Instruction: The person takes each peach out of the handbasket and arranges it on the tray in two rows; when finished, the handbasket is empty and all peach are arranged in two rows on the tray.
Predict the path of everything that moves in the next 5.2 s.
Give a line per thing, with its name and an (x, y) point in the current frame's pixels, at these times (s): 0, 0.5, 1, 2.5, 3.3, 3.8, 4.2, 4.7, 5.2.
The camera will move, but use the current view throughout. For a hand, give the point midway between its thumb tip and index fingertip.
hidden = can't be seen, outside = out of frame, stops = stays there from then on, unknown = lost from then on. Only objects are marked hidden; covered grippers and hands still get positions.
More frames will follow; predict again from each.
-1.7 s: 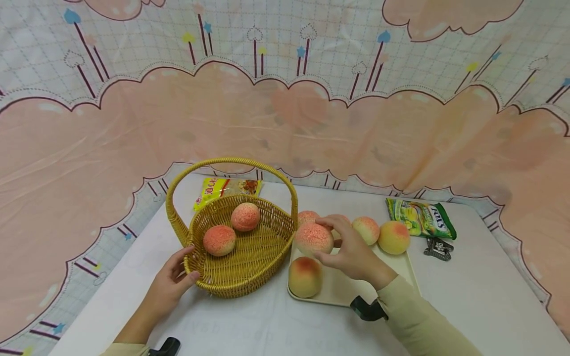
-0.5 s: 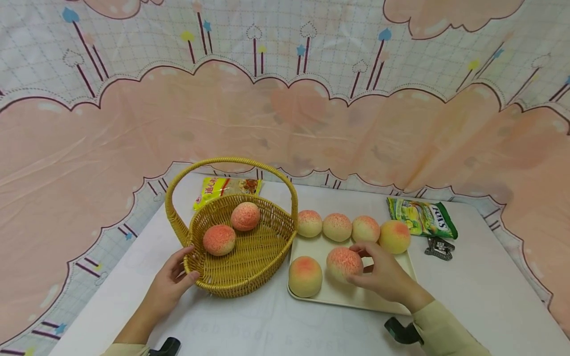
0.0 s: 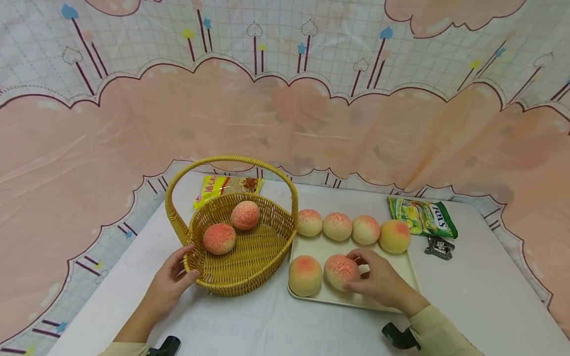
right hand: (338, 270) (336, 274) (335, 273) (331, 276) (310, 242) (261, 225) (237, 220) (218, 227) (211, 238)

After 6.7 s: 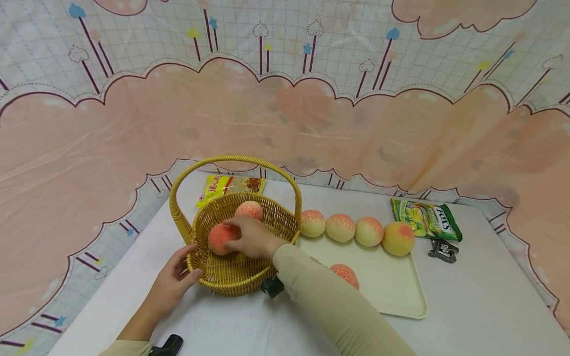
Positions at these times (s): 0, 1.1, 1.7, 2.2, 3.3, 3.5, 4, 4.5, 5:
red speckled peach: (224, 239) (224, 246) (222, 249) (227, 246) (268, 238) (283, 239) (335, 243) (367, 254) (382, 265)
right hand: (218, 233) (218, 240) (216, 244) (221, 243) (258, 236) (274, 237) (326, 240) (358, 251) (373, 261)

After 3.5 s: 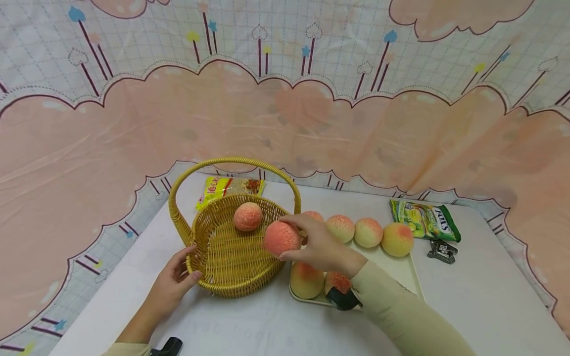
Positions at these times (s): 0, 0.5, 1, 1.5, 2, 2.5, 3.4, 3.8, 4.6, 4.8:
red speckled peach: (282, 239) (336, 243) (368, 255) (383, 265) (381, 278) (379, 285) stops
right hand: (273, 238) (325, 240) (357, 251) (372, 262) (372, 275) (369, 283) (369, 285) (369, 285) stops

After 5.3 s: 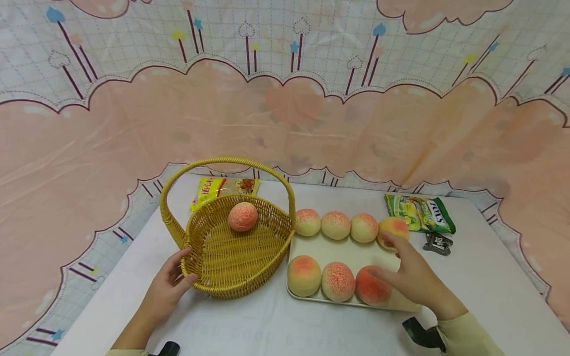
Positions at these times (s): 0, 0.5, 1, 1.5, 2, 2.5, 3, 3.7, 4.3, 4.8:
pink speckled peach: (242, 217) (242, 217) (242, 217) (242, 217) (241, 219) (241, 218) (243, 221) (247, 223) (243, 231) (243, 230)
right hand: (367, 250) (318, 229) (259, 223) (234, 218) (230, 215) (232, 217) (234, 218) (239, 220) (235, 226) (236, 227)

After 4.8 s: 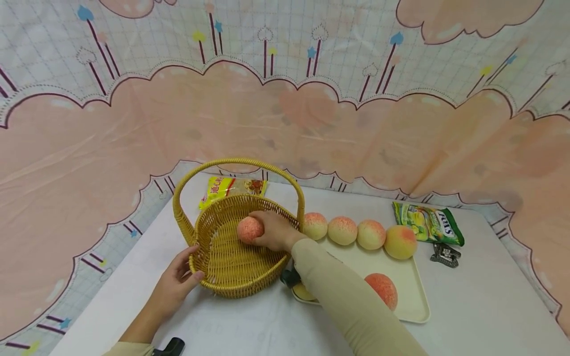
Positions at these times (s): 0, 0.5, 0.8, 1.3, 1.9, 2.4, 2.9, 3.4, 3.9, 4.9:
pink speckled peach: (250, 230) (250, 230) (249, 227) (248, 227) (267, 235) (307, 239) (346, 246) (380, 251) (407, 260) (420, 278)
right hand: (244, 227) (244, 227) (243, 225) (243, 224) (262, 232) (301, 235) (341, 243) (377, 249) (401, 256) (417, 274)

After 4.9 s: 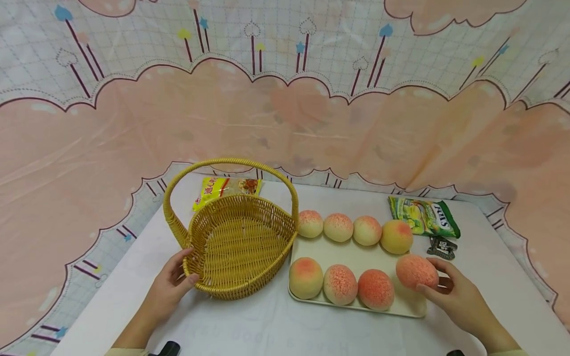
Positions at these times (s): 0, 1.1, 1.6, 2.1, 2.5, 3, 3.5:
pink speckled peach: (417, 273) (411, 286) (412, 288) (411, 291) stops
right hand: (414, 269) (407, 280) (408, 281) (408, 284) stops

